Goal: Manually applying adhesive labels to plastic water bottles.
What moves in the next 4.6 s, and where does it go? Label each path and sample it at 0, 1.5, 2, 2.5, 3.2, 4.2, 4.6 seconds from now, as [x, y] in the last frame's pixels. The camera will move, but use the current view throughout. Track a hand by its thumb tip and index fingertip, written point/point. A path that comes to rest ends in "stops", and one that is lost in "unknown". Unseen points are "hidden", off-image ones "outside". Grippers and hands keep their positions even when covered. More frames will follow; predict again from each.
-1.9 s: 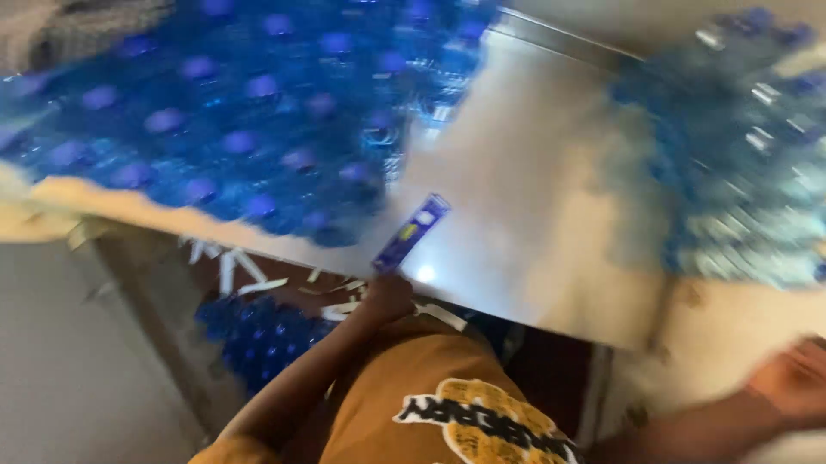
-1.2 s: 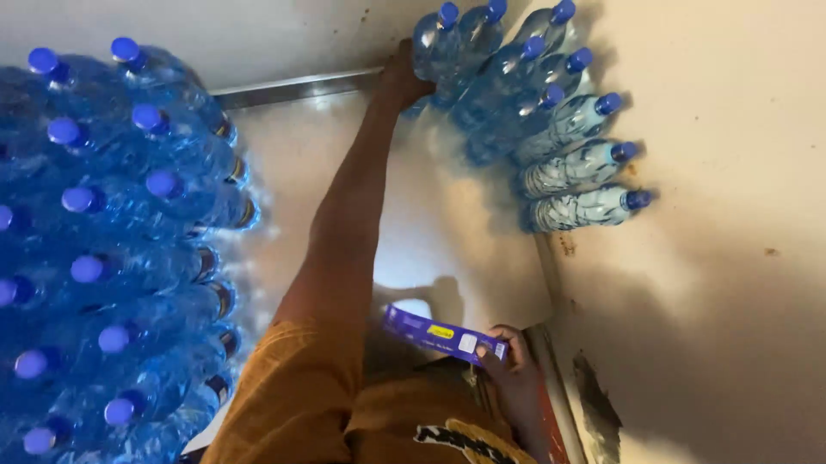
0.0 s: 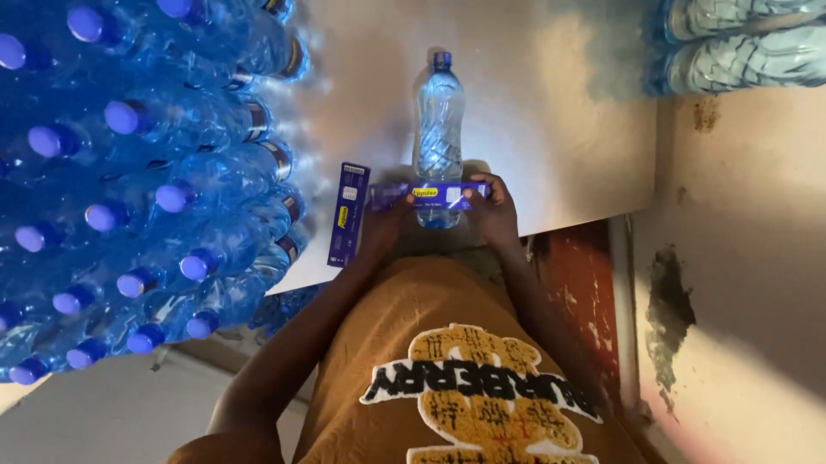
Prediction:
clear water bottle with blue cap: [439, 142] [406, 142] [456, 132] [482, 137] [283, 109] [261, 107] [261, 107]
purple adhesive label: [430, 196] [400, 188] [428, 191] [435, 199] hidden hidden hidden
purple adhesive label: hidden hidden hidden hidden [350, 199] [339, 244] [366, 222]
left hand: [417, 197]/[407, 187] [383, 175]/[396, 181] [427, 184]/[406, 158] [418, 175]/[414, 164] [326, 220]/[335, 214] [335, 190]/[353, 179] [360, 202]/[364, 191]
right hand: [463, 192]/[471, 178] [411, 194]/[420, 155] [489, 98]/[429, 91] [534, 96]/[476, 72] [270, 143]/[284, 75] [362, 203]/[350, 210] [386, 198]/[387, 204]

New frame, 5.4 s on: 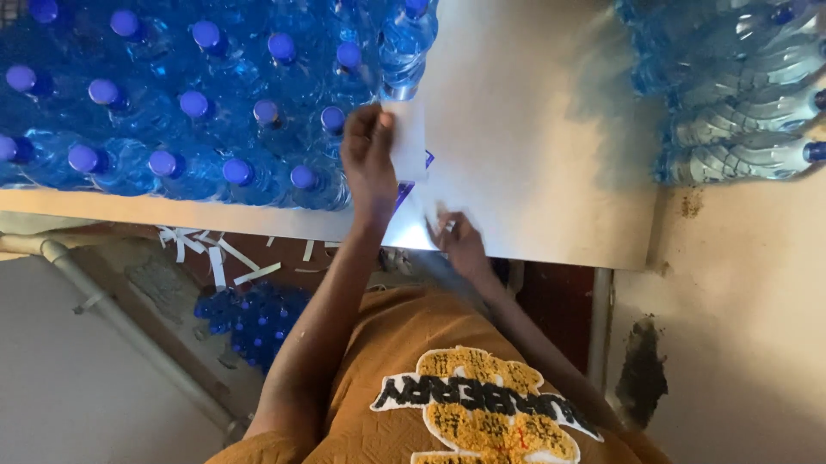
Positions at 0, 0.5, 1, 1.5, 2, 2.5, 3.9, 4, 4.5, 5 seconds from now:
clear water bottle with blue cap: [710, 54] [710, 54] [710, 54] [710, 54] [708, 74] [509, 151] [495, 149] stops
purple adhesive label: [407, 142] [459, 155] [627, 188] outside [695, 213] [498, 161] [484, 185] stops
white backing paper strip: [441, 219] [460, 247] stops
left hand: [387, 114]/[392, 111] [451, 133]/[453, 123] [458, 169]/[452, 178] [593, 157]/[591, 130] [699, 103]/[697, 46] [526, 179]/[499, 141] [481, 170]/[463, 172] [479, 171]/[463, 171] [471, 169]/[451, 174] [471, 169]/[453, 176]
right hand: [446, 227]/[444, 222] [491, 181]/[485, 163] [707, 205]/[711, 201] outside [733, 264]/[763, 269] [542, 174]/[543, 172] [519, 185]/[516, 191] [519, 181]/[515, 188] [513, 189]/[512, 197] [518, 187]/[516, 189]

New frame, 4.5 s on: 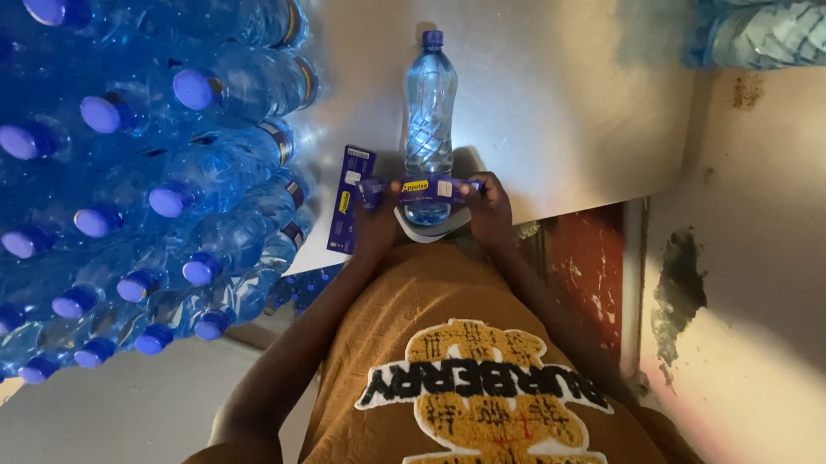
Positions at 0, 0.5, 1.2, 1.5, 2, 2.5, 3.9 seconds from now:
clear water bottle with blue cap: [430, 129] [430, 129] [430, 129] [430, 129] [405, 123] [413, 125] [442, 191]
purple adhesive label: [418, 191] [421, 189] [424, 184] [423, 182] [409, 178] [403, 172] [426, 257]
left hand: [403, 177]/[389, 176] [404, 175]/[393, 177] [411, 170]/[405, 170] [404, 168]/[399, 165] [386, 162]/[395, 171] [396, 166]/[378, 167] [402, 275]/[391, 221]
right hand: [463, 182]/[467, 186] [469, 175]/[469, 176] [471, 174]/[472, 175] [461, 168]/[462, 170] [430, 144]/[427, 135] [417, 80]/[407, 83] [504, 137]/[405, 137]

